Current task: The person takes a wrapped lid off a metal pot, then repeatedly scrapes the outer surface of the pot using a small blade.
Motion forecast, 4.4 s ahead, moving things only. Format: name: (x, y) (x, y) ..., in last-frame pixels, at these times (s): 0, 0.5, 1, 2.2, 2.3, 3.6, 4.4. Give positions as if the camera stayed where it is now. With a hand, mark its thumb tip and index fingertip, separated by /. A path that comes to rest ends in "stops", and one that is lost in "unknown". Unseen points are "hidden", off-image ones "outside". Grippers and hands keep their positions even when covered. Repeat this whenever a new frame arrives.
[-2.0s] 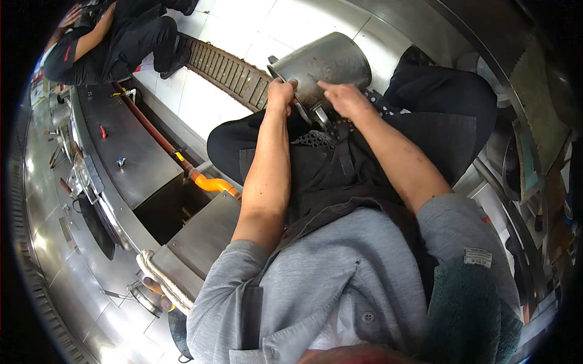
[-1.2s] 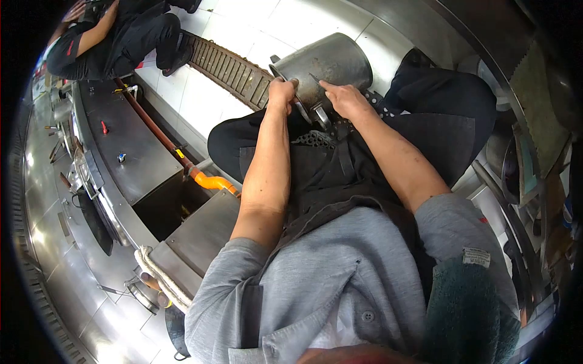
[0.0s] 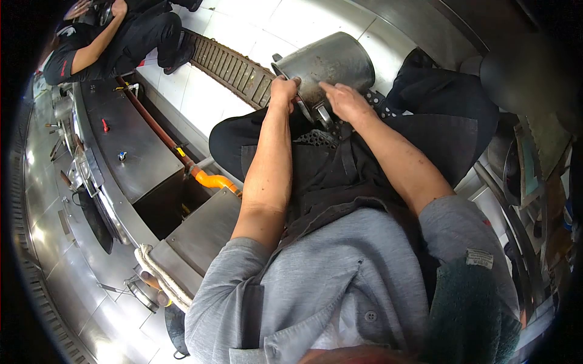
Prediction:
small knife: (318, 81) (325, 77) (323, 76) (318, 80) (313, 84) (313, 85) (325, 70)
right hand: (329, 93)/(322, 83) (335, 89)/(330, 79) (333, 88)/(328, 78) (330, 92)/(323, 82) (326, 94)/(319, 85) (329, 95)/(321, 86) (334, 80)/(328, 70)

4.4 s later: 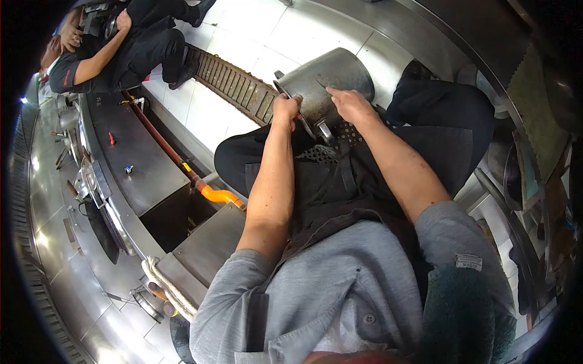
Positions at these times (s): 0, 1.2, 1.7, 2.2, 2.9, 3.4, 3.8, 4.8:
metal pot with two handles: (324, 87) (324, 88) (325, 90) (325, 88) (322, 86) (326, 84) (315, 74) (331, 84)
small knife: (324, 87) (333, 88) (333, 91) (328, 88) (336, 92) (331, 94) (333, 72) (364, 76)
left hand: (299, 97)/(298, 98) (303, 98)/(299, 101) (303, 99)/(300, 99) (303, 98)/(299, 98) (297, 95)/(293, 96) (302, 97)/(299, 99) (306, 74)/(299, 77) (338, 118)/(338, 111)
right hand: (333, 97)/(328, 87) (340, 93)/(339, 89) (339, 95)/(341, 97) (335, 94)/(335, 92) (343, 96)/(343, 103) (338, 97)/(338, 104) (343, 81)/(337, 84) (374, 85)/(368, 91)

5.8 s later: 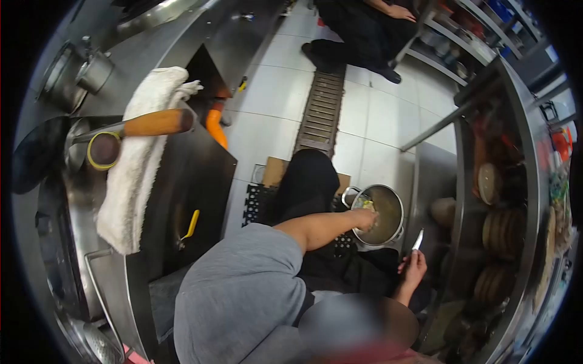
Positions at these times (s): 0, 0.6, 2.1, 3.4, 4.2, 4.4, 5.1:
small knife: (417, 243) (417, 239) (413, 237) (412, 240) (407, 236) stops
left hand: (366, 229)/(371, 220) (365, 216)/(368, 213) (397, 224)/(395, 223) (419, 230)/(419, 229) (390, 102)/(391, 102) (309, 155)/(302, 150) (337, 120)/(336, 125)
right hand: (416, 251)/(412, 250) (414, 248)/(411, 246) (409, 244)/(407, 244) (409, 248)/(406, 248) (405, 245)/(402, 247) stops

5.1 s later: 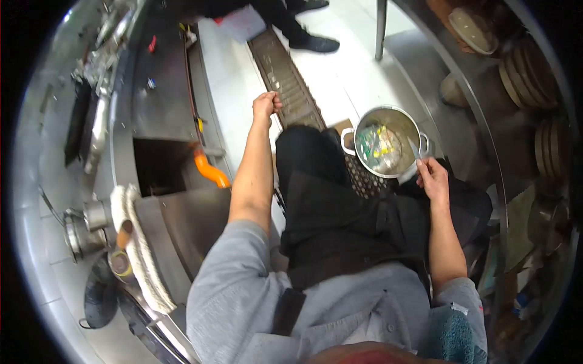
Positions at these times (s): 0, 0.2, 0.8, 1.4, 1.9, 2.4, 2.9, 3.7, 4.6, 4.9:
metal pot with two handles: (387, 142) (387, 142) (387, 142) (390, 142) (382, 130) (391, 143) (378, 158) stops
small knife: (415, 152) (423, 154) (444, 147) (470, 149) (467, 149) (443, 147) (429, 159) (390, 154) stops
left hand: (274, 92)/(278, 96) (300, 62)/(299, 63) (393, 187)/(384, 180) (413, 174)/(408, 164) (384, 121)/(379, 119) (381, 126)/(381, 126) (373, 148)/(372, 147) (370, 144)/(369, 142) stops
right hand: (419, 161)/(418, 167) (426, 164)/(426, 167) (442, 162)/(446, 153) (465, 160)/(465, 156) (463, 160)/(458, 163) (442, 158)/(440, 157) (430, 157)/(433, 152) (394, 165)/(392, 157) stops

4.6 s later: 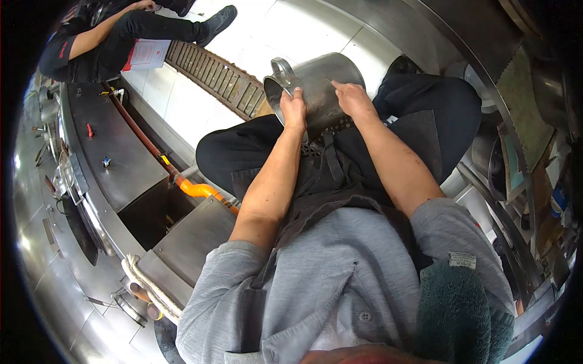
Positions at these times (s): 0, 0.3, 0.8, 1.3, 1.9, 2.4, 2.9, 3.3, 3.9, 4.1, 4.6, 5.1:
small knife: (330, 82) (326, 81) (333, 80) (326, 83) (331, 80) (323, 81) (320, 84) (324, 81) (326, 81) (314, 89) (326, 81) (321, 85)
left hand: (298, 88)/(298, 86) (298, 88)/(297, 86) (295, 85)/(294, 84) (293, 83)/(293, 82) (293, 83)/(292, 82) (293, 83)/(293, 82) (292, 82)/(292, 82) (290, 79)/(289, 79) (290, 79)/(289, 79) (289, 77)/(288, 77) stops
right hand: (337, 91)/(333, 82) (336, 91)/(331, 82) (337, 90)/(333, 82) (336, 94)/(331, 85) (338, 89)/(335, 81) (331, 92)/(326, 84) (330, 95)/(324, 86) (331, 92)/(326, 83) (334, 91)/(329, 81) (324, 98)/(319, 89) (333, 93)/(329, 83) (332, 94)/(327, 85)

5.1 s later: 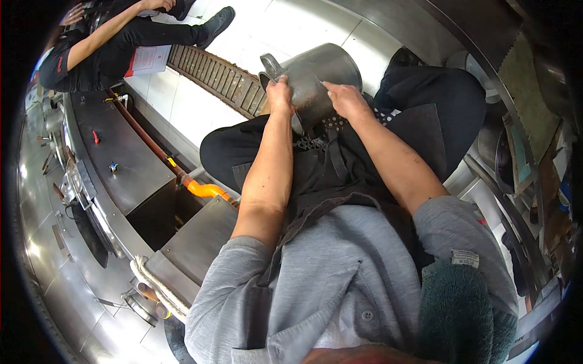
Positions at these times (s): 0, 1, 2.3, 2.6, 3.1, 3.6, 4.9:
small knife: (321, 81) (318, 81) (322, 80) (320, 81) (310, 90) (303, 93) (340, 71)
left hand: (285, 74)/(286, 74) (284, 74)/(284, 74) (280, 72)/(279, 73) (281, 72)/(280, 73) (280, 71)/(280, 72) (278, 70)/(278, 71) (298, 85)/(297, 85)
right hand: (331, 90)/(327, 81) (326, 92)/(321, 82) (328, 90)/(325, 81) (330, 90)/(324, 82) (320, 103)/(314, 93) (316, 106)/(309, 94) (346, 81)/(342, 72)

